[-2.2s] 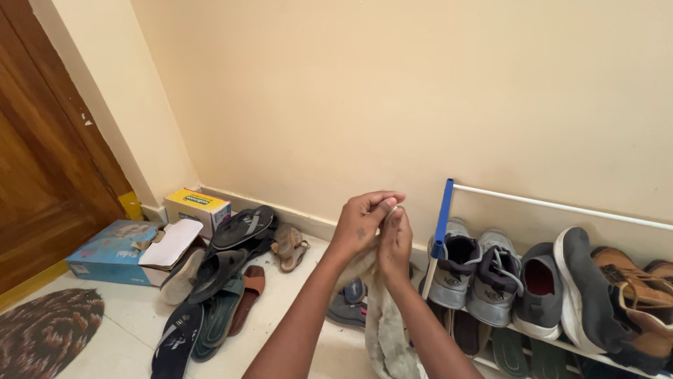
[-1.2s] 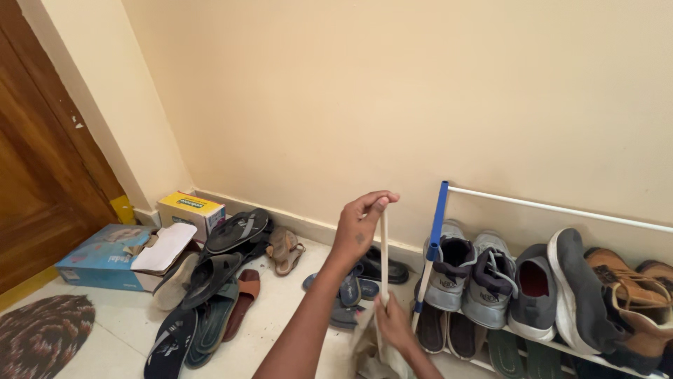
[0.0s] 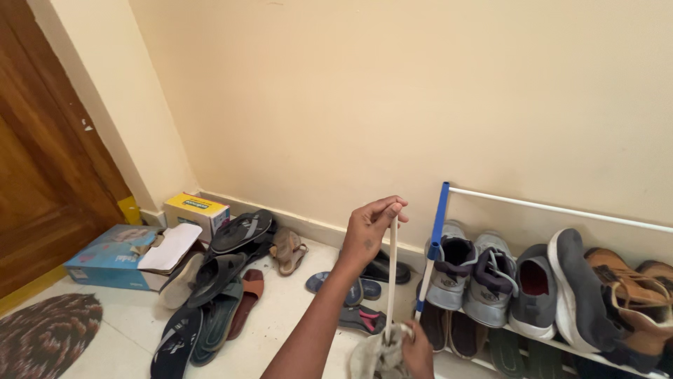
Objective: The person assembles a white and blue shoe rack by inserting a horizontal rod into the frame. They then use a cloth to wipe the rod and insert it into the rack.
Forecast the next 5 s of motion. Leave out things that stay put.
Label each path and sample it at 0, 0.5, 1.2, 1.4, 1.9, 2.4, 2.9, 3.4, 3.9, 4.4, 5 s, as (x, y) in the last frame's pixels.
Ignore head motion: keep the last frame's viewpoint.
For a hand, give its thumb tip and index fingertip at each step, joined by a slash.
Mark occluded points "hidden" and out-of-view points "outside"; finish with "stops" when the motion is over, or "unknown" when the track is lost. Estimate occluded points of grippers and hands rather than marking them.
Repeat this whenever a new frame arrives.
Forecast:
white plastic rod: (392, 284) (399, 261) (415, 275) (413, 279) (410, 276) (418, 211) (410, 213) (404, 267) (416, 219) (414, 237) (404, 264)
beige cloth rag: (379, 356) (406, 298) (382, 276) (371, 274) (397, 286) (419, 285) (417, 289) (404, 332) (416, 296) (418, 305) (400, 335)
left hand: (398, 205)/(405, 204) (408, 209)/(408, 202) (359, 211)/(360, 212) (321, 191)/(326, 215) (389, 213)/(395, 208) (414, 205)/(421, 198) (405, 214)/(416, 211) (392, 267)/(404, 274) (407, 205)/(421, 226) (405, 225)/(414, 247) (393, 274)/(402, 291)
right hand: (406, 328)/(403, 318) (418, 228)/(411, 206) (430, 212)/(427, 194) (435, 214)/(439, 193) (438, 207)/(432, 195) (433, 211)/(421, 196) (426, 215)/(413, 199) (420, 205)/(420, 195) (420, 199)/(416, 195) (426, 195)/(417, 200) (423, 194)/(412, 197)

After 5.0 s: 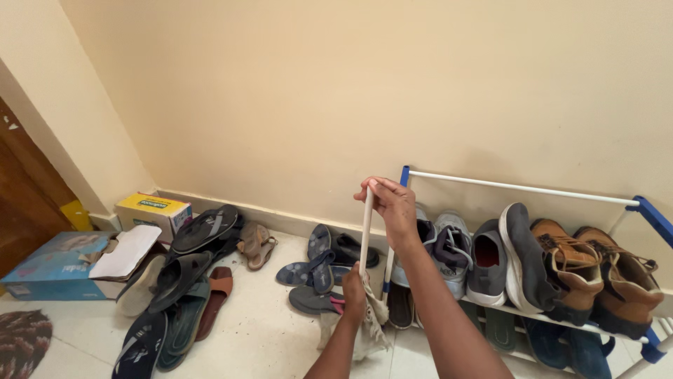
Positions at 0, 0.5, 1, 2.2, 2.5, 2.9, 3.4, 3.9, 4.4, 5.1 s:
white plastic rod: (364, 253) (369, 194) (366, 199) (364, 255) (369, 205) (366, 203) (368, 208) (364, 255) (366, 257) (459, 286)
beige cloth rag: (367, 321) (375, 277) (375, 274) (367, 318) (376, 284) (373, 283) (375, 282) (365, 323) (361, 333) (290, 261)
left hand: (357, 263)/(366, 278) (358, 183)/(376, 193) (359, 191)/(371, 207) (357, 259)/(367, 275) (356, 197)/(375, 205) (353, 188)/(375, 191) (356, 197)/(372, 213) (356, 257)/(365, 278) (354, 276)/(362, 286) (369, 242)/(364, 263)
right hand: (374, 182)/(364, 187) (371, 183)/(364, 186) (370, 183)/(363, 188) (372, 189)/(364, 194) (374, 187)/(366, 190) (371, 190)/(363, 192) (375, 188)/(366, 191) (376, 186)/(367, 191) (383, 188)/(373, 191) (429, 289)/(433, 271)

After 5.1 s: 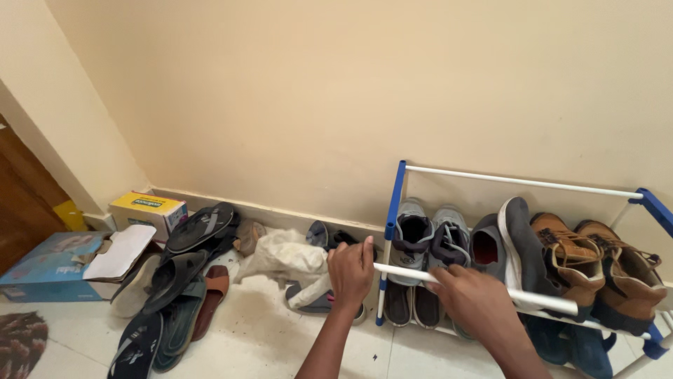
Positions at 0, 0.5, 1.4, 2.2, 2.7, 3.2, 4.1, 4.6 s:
white plastic rod: (463, 285) (482, 278) (374, 247) (375, 253) (358, 245) (352, 233) (351, 256) (347, 234)
beige cloth rag: (288, 263) (302, 274) (343, 288) (338, 286) (361, 288) (372, 291) (317, 274) (377, 301)
left hand: (369, 241)/(364, 263) (281, 209)/(281, 239) (348, 248)/(352, 247) (330, 243)/(332, 238) (330, 245)/(331, 227) (360, 247)/(366, 239) (301, 224)/(305, 215) (368, 254)/(373, 246)
right hand: (432, 289)/(435, 269) (499, 298)/(504, 283) (410, 277)/(409, 267) (409, 284)/(407, 273) (396, 285)/(395, 273) (386, 277)/(385, 270) (396, 290)/(396, 281) (387, 274)/(388, 276)

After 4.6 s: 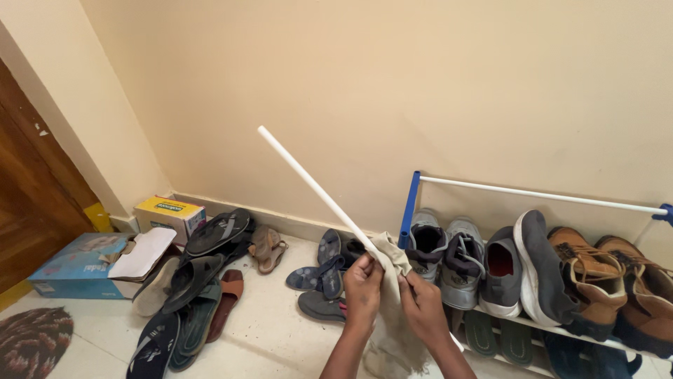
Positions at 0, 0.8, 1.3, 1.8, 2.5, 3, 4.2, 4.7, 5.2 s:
white plastic rod: (363, 238) (393, 279) (375, 263) (366, 248) (371, 246) (359, 241) (367, 247) (402, 282) (384, 280)
beige cloth rag: (391, 305) (321, 260) (362, 277) (388, 293) (369, 280) (390, 289) (396, 309) (319, 274) (313, 270)
left hand: (383, 259)/(389, 251) (285, 223)/(290, 216) (338, 238)/(345, 233) (365, 247)/(369, 242) (363, 242)/(366, 237) (368, 250)/(369, 243) (386, 261)/(387, 253) (270, 238)/(274, 230) (256, 235)/(267, 232)
right hand: (402, 280)/(402, 282) (451, 317)/(453, 307) (419, 298)/(418, 291) (413, 285)/(412, 283) (419, 286)/(421, 272) (415, 284)/(415, 268) (413, 291)/(414, 280) (450, 304)/(449, 292) (437, 304)/(436, 293)

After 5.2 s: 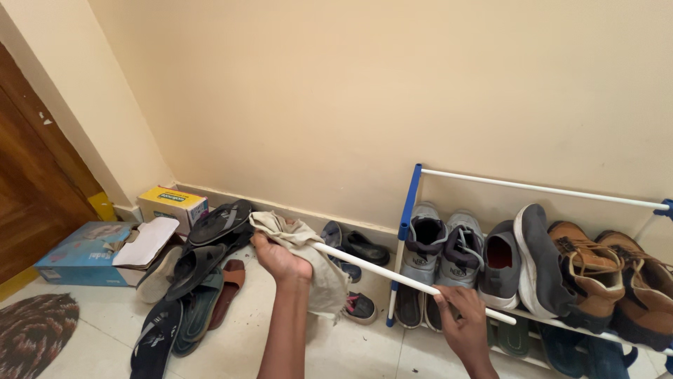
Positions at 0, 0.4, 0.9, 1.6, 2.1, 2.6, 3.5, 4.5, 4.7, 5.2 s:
white plastic rod: (384, 272) (342, 245) (380, 279) (334, 254) (386, 281) (347, 259) (366, 265) (359, 258) (355, 270) (386, 249)
beige cloth rag: (313, 261) (383, 285) (330, 279) (388, 306) (318, 281) (361, 299) (325, 270) (320, 259) (309, 249) (337, 280)
left hand: (257, 225)/(268, 223) (348, 249)/(360, 252) (247, 229)/(283, 229) (358, 241)/(361, 243) (267, 210)/(279, 207) (325, 224)/(342, 230) (286, 189)/(302, 195) (281, 162)/(300, 174) (257, 169)/(280, 174) (328, 196)/(344, 176)
right hand: (436, 296)/(435, 286) (399, 283)/(398, 275) (433, 303)/(432, 297) (394, 287)/(393, 282) (440, 304)/(440, 298) (405, 290)/(403, 284) (421, 303)/(416, 304) (425, 325)/(421, 325) (423, 328)/(419, 329) (417, 311)/(407, 315)

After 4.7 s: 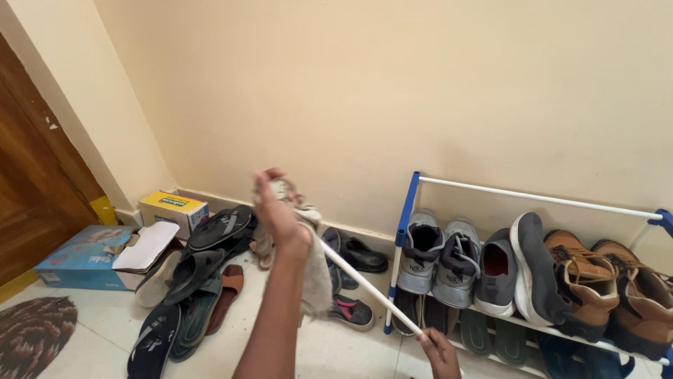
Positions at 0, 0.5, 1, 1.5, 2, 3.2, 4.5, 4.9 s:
white plastic rod: (355, 275) (386, 255) (376, 284) (392, 282) (370, 279) (363, 277) (365, 275) (368, 224)
beige cloth rag: (311, 253) (338, 284) (378, 308) (371, 305) (412, 262) (386, 283) (351, 335) (356, 294)
left hand: (262, 173)/(284, 178) (331, 201)/(346, 181) (402, 234)/(409, 226) (402, 233)/(396, 224) (387, 221)/(382, 189) (376, 197)/(377, 191) (377, 211)/(376, 204) (371, 212)/(373, 204)
right hand: (422, 335)/(418, 336) (416, 317)/(405, 322) (412, 268)/(406, 250) (417, 248)/(410, 246) (482, 221)/(474, 220) (396, 212)/(402, 204) (363, 314)/(360, 302) (371, 239)/(362, 228)

